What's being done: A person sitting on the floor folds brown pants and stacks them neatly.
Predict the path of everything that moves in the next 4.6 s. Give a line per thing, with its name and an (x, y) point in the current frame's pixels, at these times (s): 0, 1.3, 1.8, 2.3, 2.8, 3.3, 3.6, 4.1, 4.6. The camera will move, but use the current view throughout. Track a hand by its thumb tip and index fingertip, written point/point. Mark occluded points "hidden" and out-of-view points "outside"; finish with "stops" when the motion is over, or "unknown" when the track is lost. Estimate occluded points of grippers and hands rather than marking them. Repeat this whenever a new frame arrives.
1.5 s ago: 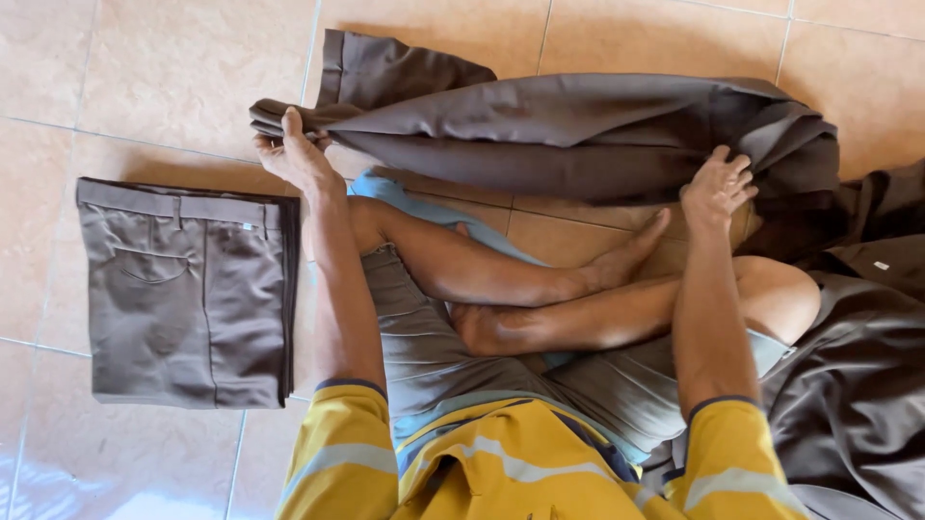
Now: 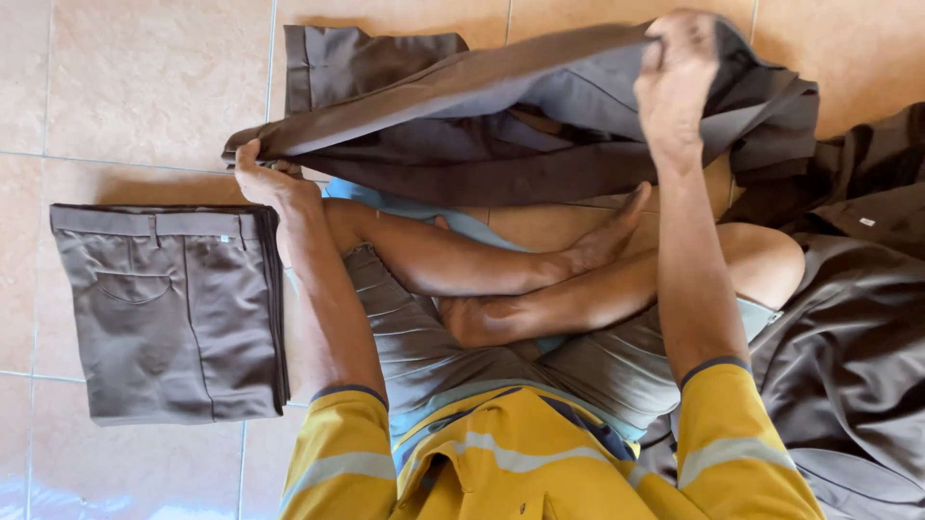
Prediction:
brown pants: (542, 108) (529, 129) (535, 124) (528, 124) (533, 132) (531, 134) (520, 143) (536, 126) (548, 120)
left hand: (256, 145)/(259, 163) (257, 149)/(259, 158) (254, 150)/(256, 161) (254, 152)/(254, 162) (254, 149)/(257, 159) (251, 153)/(254, 164) (247, 151)/(252, 161) (256, 131)/(214, 167) (553, 128)/(556, 122)
right hand: (661, 59)/(648, 42) (555, 170)/(560, 165) (572, 161)/(572, 162) (590, 157)/(585, 159) (573, 162)/(573, 150) (601, 139)/(608, 140) (567, 232)/(569, 204) (631, 154)/(611, 145) (614, 151)/(596, 127)

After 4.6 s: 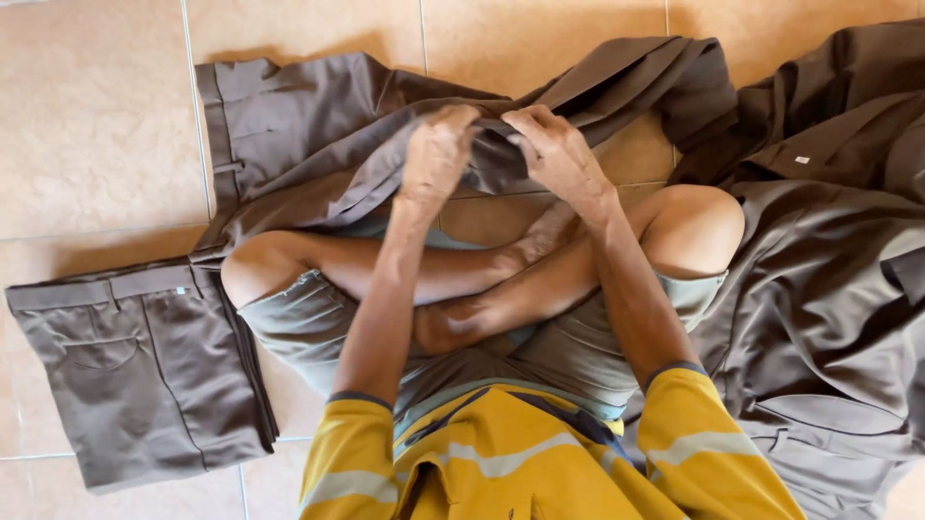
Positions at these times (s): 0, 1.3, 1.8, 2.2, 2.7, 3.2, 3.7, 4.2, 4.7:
brown pants: (462, 123) (363, 130) (369, 136) (372, 133) (392, 100) (401, 113) (421, 111) (471, 101) (545, 70)
left hand: (471, 129)/(471, 124) (225, 172)/(219, 159) (232, 169)/(226, 159) (206, 148)/(212, 140) (268, 182)/(272, 168) (322, 165)/(256, 160) (377, 174)/(352, 149) (474, 146)/(462, 122) (516, 141)/(512, 123)
right hand: (533, 141)/(508, 122) (498, 70)/(495, 58) (524, 87)/(516, 81) (546, 72)/(542, 59) (588, 109)/(587, 128) (569, 126)/(590, 107) (551, 125)/(589, 109) (528, 112)/(547, 112) (552, 110)/(539, 88)

